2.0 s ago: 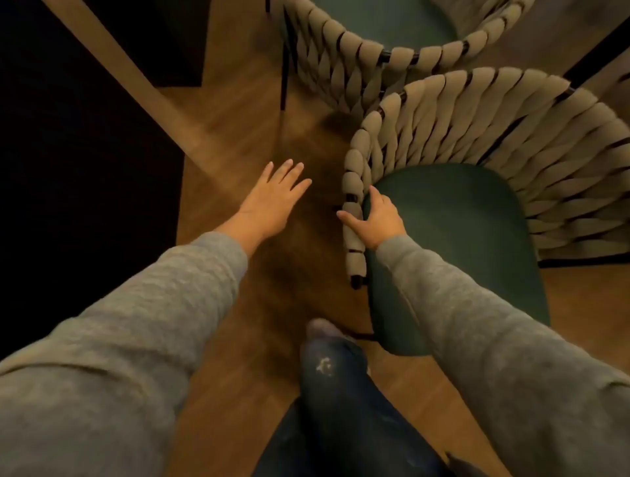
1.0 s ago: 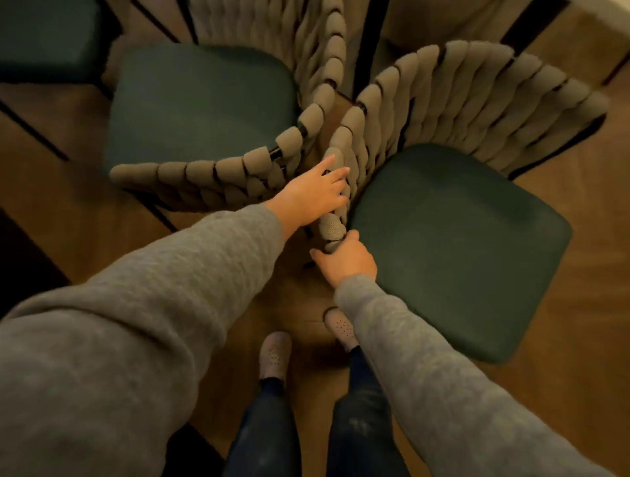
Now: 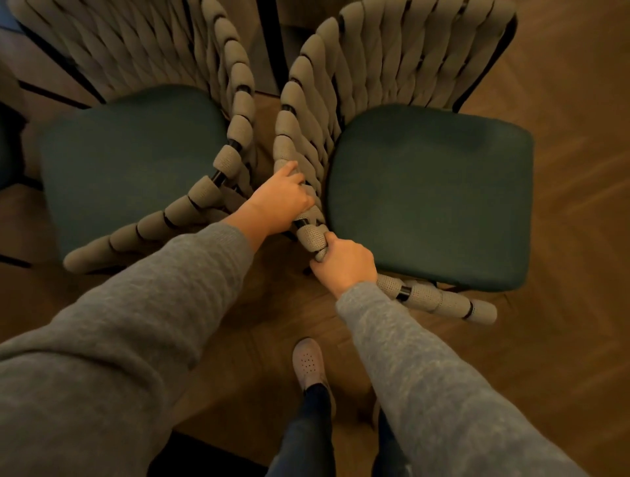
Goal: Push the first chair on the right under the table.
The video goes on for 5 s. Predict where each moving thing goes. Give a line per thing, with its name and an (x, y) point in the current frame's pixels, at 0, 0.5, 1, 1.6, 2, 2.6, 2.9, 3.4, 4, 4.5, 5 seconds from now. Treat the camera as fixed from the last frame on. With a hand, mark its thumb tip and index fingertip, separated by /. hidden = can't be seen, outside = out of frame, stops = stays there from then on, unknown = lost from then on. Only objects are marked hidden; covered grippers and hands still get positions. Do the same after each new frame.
woven chair with green seat: (404, 177) (454, 203) (498, 247) (475, 243) (449, 223) (469, 168) (477, 150) (459, 115) (469, 105) (465, 76) (448, 43)
left hand: (293, 210)/(308, 200) (360, 289)/(367, 273) (400, 364)/(430, 328) (352, 259)/(362, 251) (338, 283)/(346, 266) (409, 259)/(405, 246) (434, 243)/(433, 229) (380, 204)/(391, 180) (399, 189)/(408, 181) (381, 153)/(395, 147) (366, 120)/(381, 113)
right hand: (313, 254)/(322, 239) (393, 325)/(392, 296) (445, 394)/(449, 359) (379, 329)/(384, 304) (392, 338)/(389, 310) (480, 284)/(458, 258) (507, 261)/(483, 234) (503, 222)/(487, 211) (523, 212)/(506, 198) (505, 182)/(487, 178) (491, 141)/(466, 134)

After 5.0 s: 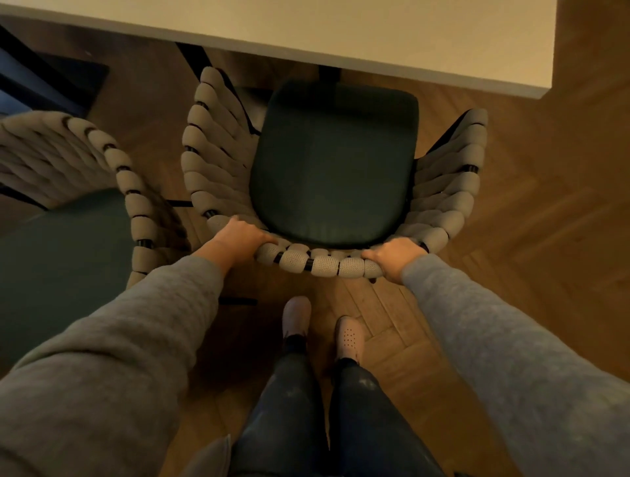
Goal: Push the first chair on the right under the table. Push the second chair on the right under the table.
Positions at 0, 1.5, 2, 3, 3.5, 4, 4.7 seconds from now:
woven chair with green seat: (332, 175) (299, 141) (347, 123) stops
woven chair with green seat: (74, 231) (74, 231) (74, 231) (102, 235) (86, 206) (78, 197) (83, 211)
left hand: (259, 253)/(279, 238) (229, 211)/(249, 179) (120, 335)/(84, 298) (40, 366)/(54, 347) (9, 330)/(24, 315) outside/(2, 291) (53, 301)/(54, 275)
right hand: (379, 266)/(359, 255) (291, 240)/(294, 200) (165, 313)/(127, 272) (116, 313)/(122, 305) (85, 288)/(90, 281) (113, 208)/(84, 196) (110, 233)/(101, 226)

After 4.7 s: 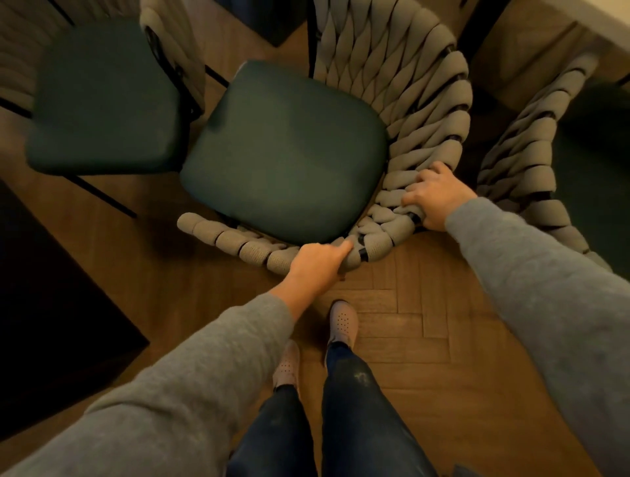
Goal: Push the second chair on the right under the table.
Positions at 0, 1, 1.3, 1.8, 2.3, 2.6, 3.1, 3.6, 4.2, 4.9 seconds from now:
woven chair with green seat: (315, 152) (273, 224) (282, 236) (295, 250) (300, 263) (300, 257) (308, 276) (331, 260) (331, 188) (325, 151)
left hand: (345, 262)/(350, 235) (231, 373)/(242, 337) (268, 381)/(278, 348) (265, 404)/(281, 376) (262, 416)/(281, 388) (264, 418)/(281, 383) (277, 450)/(292, 419) (267, 398)/(289, 375) (238, 282)/(268, 263) (238, 242)/(259, 215)
right hand: (420, 218)/(403, 204) (370, 317)/(344, 287) (365, 341)/(351, 315) (377, 377)/(368, 350) (381, 393)/(371, 369) (381, 383)/(364, 350) (386, 417)/(376, 389) (380, 400)/(374, 378) (343, 302)/(346, 293) (325, 267)/(331, 234)

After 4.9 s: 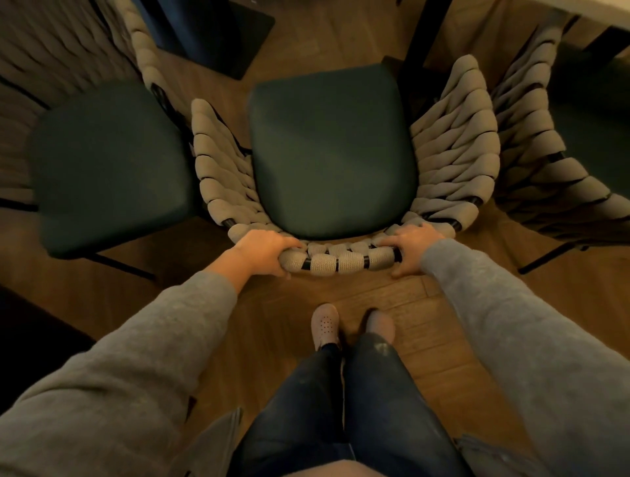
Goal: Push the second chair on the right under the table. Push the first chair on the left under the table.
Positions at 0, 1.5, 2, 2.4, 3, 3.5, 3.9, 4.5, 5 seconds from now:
woven chair with green seat: (340, 167) (352, 161) (353, 148) (351, 151) (370, 119) (377, 106) (380, 104) (349, 81) (349, 81)
left hand: (298, 273)/(306, 243) (283, 202)/(255, 205) (374, 223)/(357, 176) (342, 217)/(355, 198) (313, 139)/(331, 129) (323, 113)/(342, 102) (321, 111)/(339, 100) (255, 120)/(252, 75) (109, 120)/(80, 76)
right hand: (385, 273)/(376, 241) (474, 195)/(502, 194) (419, 233)/(412, 206) (422, 213)/(414, 206) (385, 156)/(381, 153) (391, 132)/(388, 129) (389, 135)/(384, 127) (293, 110)/(287, 66) (153, 93)/(134, 48)

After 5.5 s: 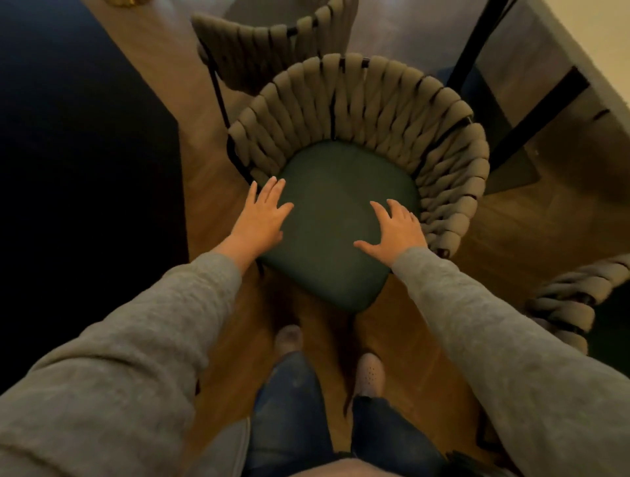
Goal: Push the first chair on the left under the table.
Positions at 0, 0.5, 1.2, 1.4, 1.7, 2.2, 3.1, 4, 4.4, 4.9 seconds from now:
woven chair with green seat: (349, 182) (349, 182) (349, 182) (349, 182) (360, 193) (347, 200) (321, 220) (361, 192) (385, 192) (383, 193)
left hand: (279, 228)/(290, 197) (185, 169)/(212, 149) (241, 79)/(272, 71) (267, 72)/(297, 77) (291, 66)/(302, 86) (280, 89)/(288, 97) (271, 98)/(284, 116) (276, 95)/(290, 99) (295, 101)/(311, 111) (297, 112)/(303, 118)
right hand: (356, 240)/(375, 198) (257, 178)/(295, 165) (264, 110)/(307, 115) (263, 95)/(307, 111) (255, 92)/(289, 106) (252, 111)/(266, 111) (214, 133)/(242, 140) (242, 141)/(264, 137) (270, 167)/(290, 157) (261, 145)/(293, 151)

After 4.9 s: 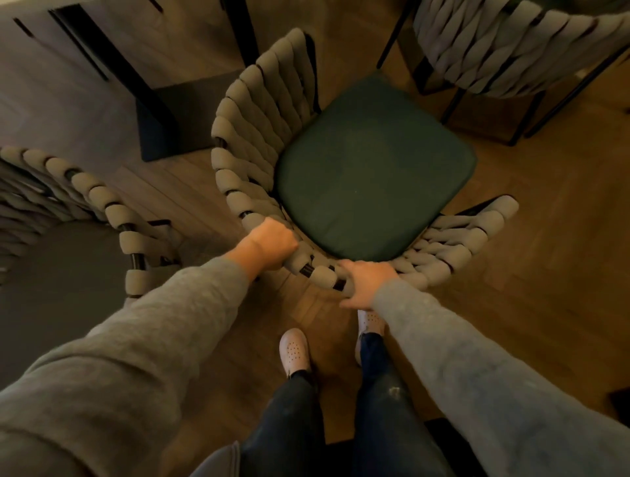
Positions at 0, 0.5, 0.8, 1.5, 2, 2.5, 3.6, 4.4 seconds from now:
woven chair with green seat: (354, 175) (357, 211) (353, 202) (344, 130) (349, 98) (338, 68) (351, 28) (337, 10)
left hand: (285, 252)/(287, 248) (266, 288)/(278, 270) (282, 283)/(283, 280) (303, 220)/(313, 205) (319, 174)/(329, 165) (303, 144)/(317, 136) (326, 113)/(336, 102) (321, 93)/(326, 86)
right hand: (338, 301)/(338, 261) (344, 329)/(335, 307) (370, 321)/(356, 303) (414, 212)/(396, 209) (429, 174)/(405, 169) (410, 150)/(390, 146) (424, 102)/(408, 103) (413, 67)/(394, 71)

